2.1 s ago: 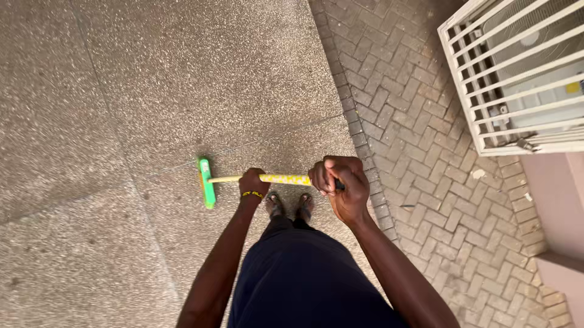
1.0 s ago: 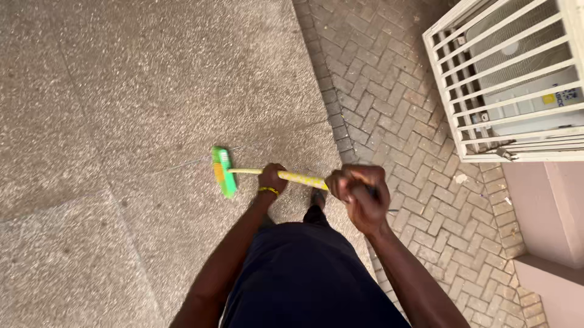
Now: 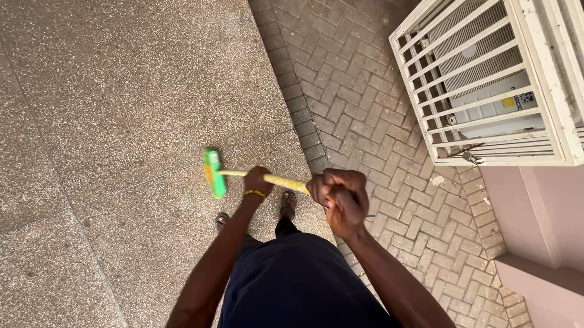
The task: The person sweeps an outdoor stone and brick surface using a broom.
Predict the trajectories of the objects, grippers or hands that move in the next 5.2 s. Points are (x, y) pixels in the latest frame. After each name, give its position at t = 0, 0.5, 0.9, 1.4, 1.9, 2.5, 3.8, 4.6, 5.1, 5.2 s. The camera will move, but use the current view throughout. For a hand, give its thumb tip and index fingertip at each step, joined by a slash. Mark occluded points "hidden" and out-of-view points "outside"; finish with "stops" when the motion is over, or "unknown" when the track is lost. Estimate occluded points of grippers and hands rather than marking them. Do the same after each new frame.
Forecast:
green broom with yellow handle: (270, 179) (321, 161) (302, 171) (350, 154) (282, 171) (339, 168) (49, 319) outside (53, 264) (60, 254)
left hand: (274, 176)/(272, 175) (325, 164)/(324, 160) (303, 174)/(300, 172) (354, 158)/(351, 155) (285, 172)/(281, 171) (348, 166)/(347, 161) (115, 251)/(112, 255) (82, 244)/(82, 238) (133, 236)/(129, 234) (151, 221)/(148, 221)
right hand: (331, 186)/(317, 176) (393, 205)/(405, 213) (391, 183)/(394, 193) (441, 247)/(453, 238) (363, 170)/(363, 186) (394, 248)/(405, 244) outside outside outside outside

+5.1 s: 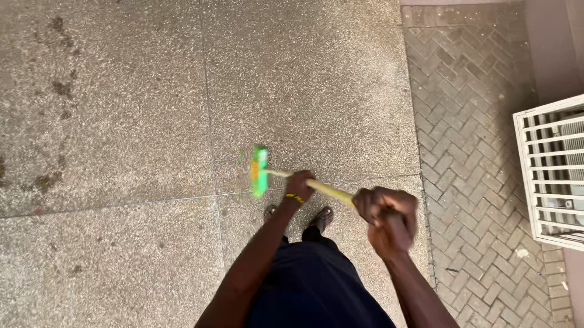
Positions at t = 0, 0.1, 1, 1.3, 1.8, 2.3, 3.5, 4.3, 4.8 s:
green broom with yellow handle: (313, 183) (340, 174) (332, 181) (380, 185) (300, 168) (422, 180) (459, 197) (483, 203) (501, 191)
left hand: (317, 185)/(316, 181) (343, 175)/(341, 174) (330, 185)/(329, 180) (375, 185)/(368, 185) (293, 171)/(291, 170) (409, 183)/(403, 183) (434, 202)/(417, 201) (449, 203)/(444, 202) (450, 193)/(436, 191)
right hand: (379, 207)/(377, 217) (389, 229)/(397, 236) (416, 214)/(416, 227) (433, 246)/(446, 250) (394, 184)/(390, 197) (494, 232)/(501, 242) outside outside/(577, 253) outside

